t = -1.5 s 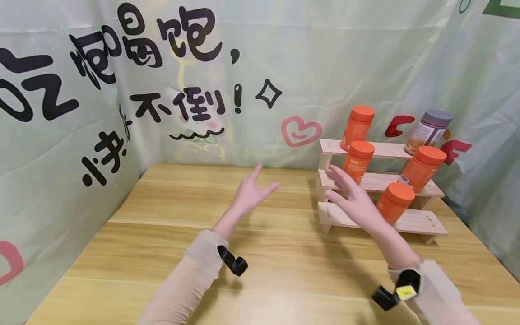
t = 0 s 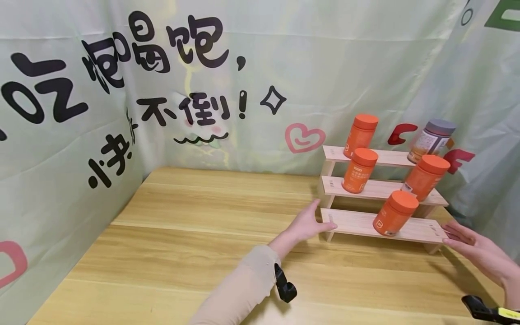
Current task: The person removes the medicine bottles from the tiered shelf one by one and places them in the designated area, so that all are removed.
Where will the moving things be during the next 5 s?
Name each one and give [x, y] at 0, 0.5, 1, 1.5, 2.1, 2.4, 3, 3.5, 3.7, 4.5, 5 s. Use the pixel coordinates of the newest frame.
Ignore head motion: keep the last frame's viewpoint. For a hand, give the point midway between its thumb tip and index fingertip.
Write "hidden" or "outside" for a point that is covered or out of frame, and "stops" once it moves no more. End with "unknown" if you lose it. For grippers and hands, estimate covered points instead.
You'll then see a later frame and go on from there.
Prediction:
three-tier wooden shelf: [382, 190] [381, 190] [381, 190] [377, 190] [360, 190] [350, 189] [329, 188] [311, 187] [304, 187] [289, 186] [286, 186]
left hand: [333, 211] [334, 215] [333, 220] [329, 219] [310, 217] [300, 217] [278, 215] [261, 216] [253, 217] [237, 217] [233, 216]

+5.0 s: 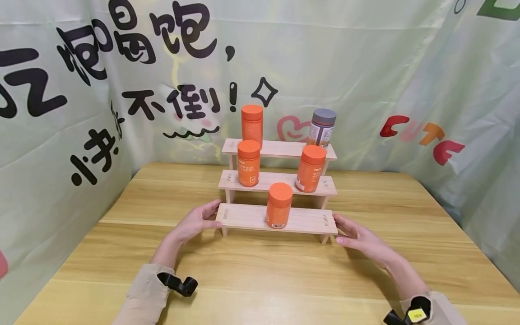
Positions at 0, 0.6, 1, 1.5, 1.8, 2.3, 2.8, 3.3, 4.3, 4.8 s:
medicine bottle with gray lid: [321, 130] [321, 130] [321, 130] [321, 130] [321, 130] [321, 130] [337, 131] [375, 144] [368, 192] [369, 195]
right hand: [339, 227] [350, 217] [369, 172] [349, 122] [335, 119] [328, 124] [346, 120] [386, 133] [379, 184] [380, 186]

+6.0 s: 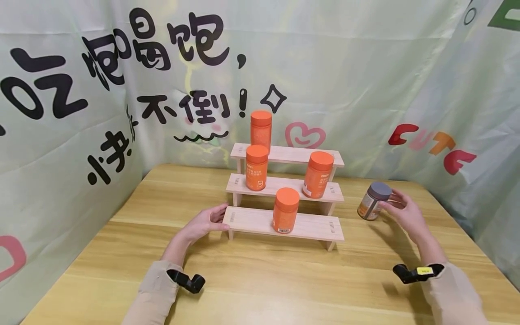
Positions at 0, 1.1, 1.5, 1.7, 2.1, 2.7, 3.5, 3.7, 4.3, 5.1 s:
orange medicine bottle: [261, 131] [261, 131] [261, 131] [261, 131] [261, 131] [260, 132] [269, 125] [278, 120] [320, 112] [377, 131]
right hand: [395, 195] [368, 127] [326, 116] [308, 112] [283, 111] [264, 120] [273, 113] [282, 108] [327, 99] [387, 119]

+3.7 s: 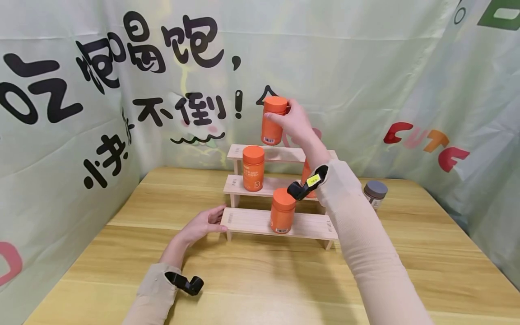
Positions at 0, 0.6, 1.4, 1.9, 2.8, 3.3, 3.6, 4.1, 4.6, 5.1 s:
orange medicine bottle: [274, 121] [315, 112] [371, 130] [404, 151] [412, 192] [404, 200] stops
right hand: [277, 109] [321, 99] [380, 117] [415, 141] [424, 184] [418, 192] unknown

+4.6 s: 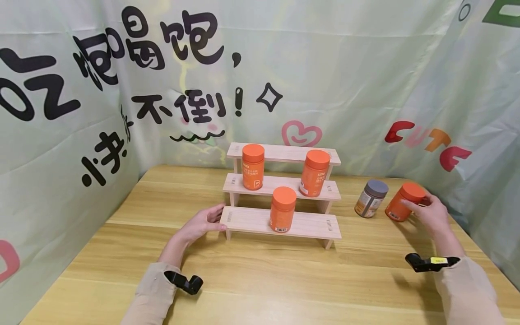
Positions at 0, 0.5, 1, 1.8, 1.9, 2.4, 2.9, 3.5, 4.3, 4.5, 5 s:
orange medicine bottle: [314, 173] [314, 173] [314, 173] [314, 173] [314, 173] [314, 173] [315, 173] [315, 173] [340, 169] [352, 169] [385, 177]
right hand: [417, 197] [432, 195] [422, 173] [357, 157] [351, 157] [329, 160] [319, 163] [320, 162] [349, 158] [361, 158] [397, 168]

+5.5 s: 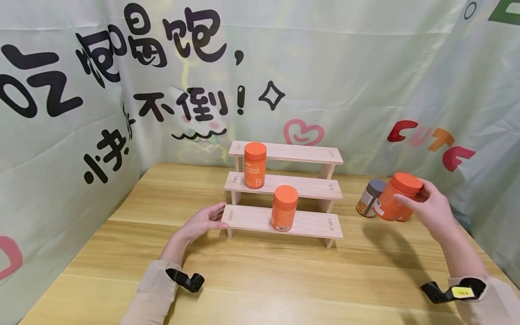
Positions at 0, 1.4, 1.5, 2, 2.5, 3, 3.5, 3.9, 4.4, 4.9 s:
orange medicine bottle: [397, 197] [388, 221] stops
right hand: [411, 189] [398, 213] [398, 213] [403, 212] [419, 199] [401, 175] [352, 157] [320, 145] [289, 140] [267, 143]

